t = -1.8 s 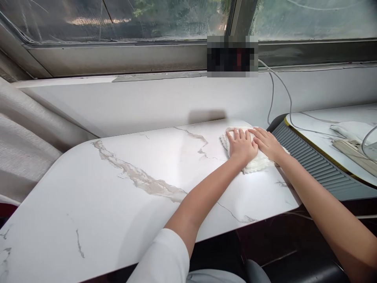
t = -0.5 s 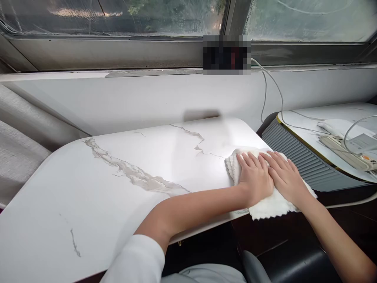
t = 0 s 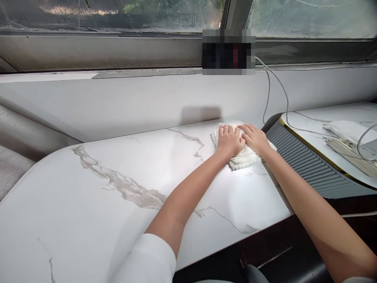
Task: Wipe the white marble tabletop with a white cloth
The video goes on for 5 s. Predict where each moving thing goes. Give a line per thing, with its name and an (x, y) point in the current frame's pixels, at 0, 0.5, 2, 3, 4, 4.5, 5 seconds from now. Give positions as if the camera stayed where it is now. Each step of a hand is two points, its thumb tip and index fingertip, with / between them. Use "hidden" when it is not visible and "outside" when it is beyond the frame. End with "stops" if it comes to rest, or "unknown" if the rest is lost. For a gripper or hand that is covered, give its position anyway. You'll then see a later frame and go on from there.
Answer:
white cleaning cloth: (242, 145) (222, 136) (237, 203) (192, 144) (192, 139) (189, 144) (190, 183)
left hand: (241, 137)/(237, 128) (223, 125)/(220, 120) (237, 194)/(230, 172) (189, 135)/(189, 127) (187, 130)/(187, 124) (187, 137)/(186, 129) (187, 173)/(186, 158)
right hand: (244, 134)/(237, 128) (225, 123)/(219, 119) (238, 187)/(229, 169) (193, 132)/(189, 127) (194, 88)/(192, 74) (194, 134)/(190, 126) (194, 170)/(191, 155)

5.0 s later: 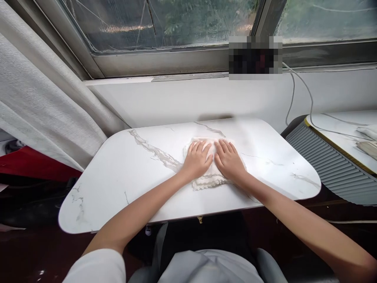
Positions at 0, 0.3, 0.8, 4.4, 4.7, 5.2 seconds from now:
white cleaning cloth: (212, 164) (201, 187) (186, 160) (184, 133) (184, 135) (173, 132)
left hand: (211, 155)/(210, 144) (200, 177)/(201, 163) (181, 150)/(182, 144) (179, 126)/(181, 123) (179, 127)/(181, 124) (167, 124)/(171, 121)
right hand: (216, 153)/(214, 143) (203, 178)/(206, 157) (189, 151)/(189, 139) (180, 172)/(171, 171) (184, 126)/(182, 123) (172, 124)/(173, 121)

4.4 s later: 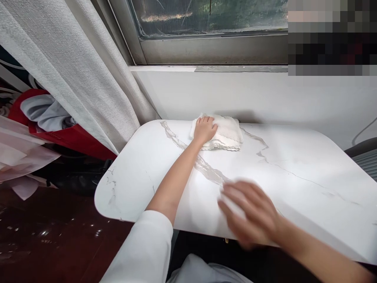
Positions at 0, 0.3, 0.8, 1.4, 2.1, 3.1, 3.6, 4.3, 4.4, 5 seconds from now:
white cleaning cloth: (217, 133) (216, 135) (204, 130) (196, 152) (168, 202) (173, 134) (161, 129) (146, 154) (143, 163) (130, 198)
left hand: (213, 124)/(215, 121) (213, 126)/(215, 123) (200, 120)/(204, 118) (193, 141)/(197, 135) (167, 186)/(171, 172) (170, 124)/(173, 120) (159, 121)/(162, 116) (144, 144)/(149, 137) (140, 152)/(145, 144) (127, 186)/(133, 170)
right hand: (221, 183)/(210, 180) (220, 125)/(216, 121) (206, 121)/(206, 118) (197, 146)/(198, 134) (167, 201)/(166, 176) (172, 128)/(173, 121) (160, 123)/(163, 117) (144, 150)/(148, 138) (140, 159)/(144, 145) (122, 197)/(128, 172)

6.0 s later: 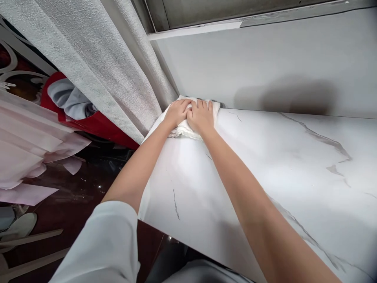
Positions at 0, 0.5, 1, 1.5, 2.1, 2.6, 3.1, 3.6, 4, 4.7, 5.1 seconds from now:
white cleaning cloth: (188, 119) (204, 120) (195, 155) (204, 211) (256, 178) (262, 132) (303, 131) (325, 150) (342, 215) outside outside
left hand: (189, 107)/(193, 104) (204, 109)/(208, 105) (192, 143)/(197, 133) (205, 198)/(208, 172) (258, 165)/(258, 150) (262, 117)/(265, 116) (304, 114)/(299, 111) (334, 143)/(325, 127) (358, 208)/(332, 175) outside outside
right hand: (191, 110)/(192, 103) (207, 114)/(206, 105) (194, 150)/(196, 134) (209, 210)/(205, 180) (265, 174)/(256, 152) (273, 121)/(263, 114) (314, 118)/(298, 111) (346, 141)/(323, 128) (369, 201)/(333, 175) outside outside

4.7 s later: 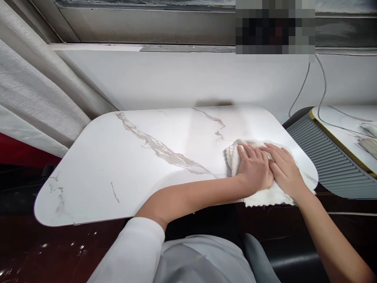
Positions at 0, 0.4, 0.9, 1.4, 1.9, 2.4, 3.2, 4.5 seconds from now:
white cleaning cloth: (266, 173) (245, 143) (236, 120) (256, 118) (269, 135) (290, 166) (261, 178) (225, 119)
left hand: (268, 168)/(258, 149) (250, 132)/(245, 124) (240, 110)/(236, 106) (260, 108)/(252, 105) (278, 127)/(268, 119) (297, 159)/(285, 143) (262, 171)/(257, 153) (225, 108)/(224, 107)
right hand: (270, 161)/(256, 149) (252, 128)/(242, 124) (243, 108)/(235, 105) (262, 106)/(257, 102) (280, 124)/(273, 117) (300, 154)/(292, 143) (265, 163)/(258, 151) (229, 107)/(228, 103)

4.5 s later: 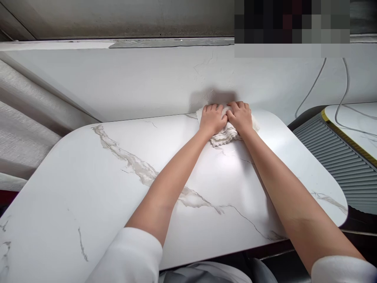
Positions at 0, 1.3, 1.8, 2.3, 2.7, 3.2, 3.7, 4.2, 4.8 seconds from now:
white cleaning cloth: (225, 126) (230, 218) (198, 190) (191, 132) (182, 127) (167, 132) (177, 182) (133, 242) (146, 153)
left hand: (224, 114)/(223, 111) (226, 208)/(223, 181) (193, 178)/(192, 160) (187, 123)/(189, 117) (178, 116)/(181, 111) (162, 124)/(165, 117) (170, 174)/(173, 157) (134, 222)/(148, 196) (137, 142)/(143, 132)
right hand: (229, 111)/(227, 106) (231, 202)/(222, 179) (198, 173)/(191, 158) (193, 120)/(191, 114) (185, 114)/(184, 110) (169, 122)/(168, 118) (176, 174)/(173, 158) (136, 242)/(124, 205) (146, 144)/(147, 134)

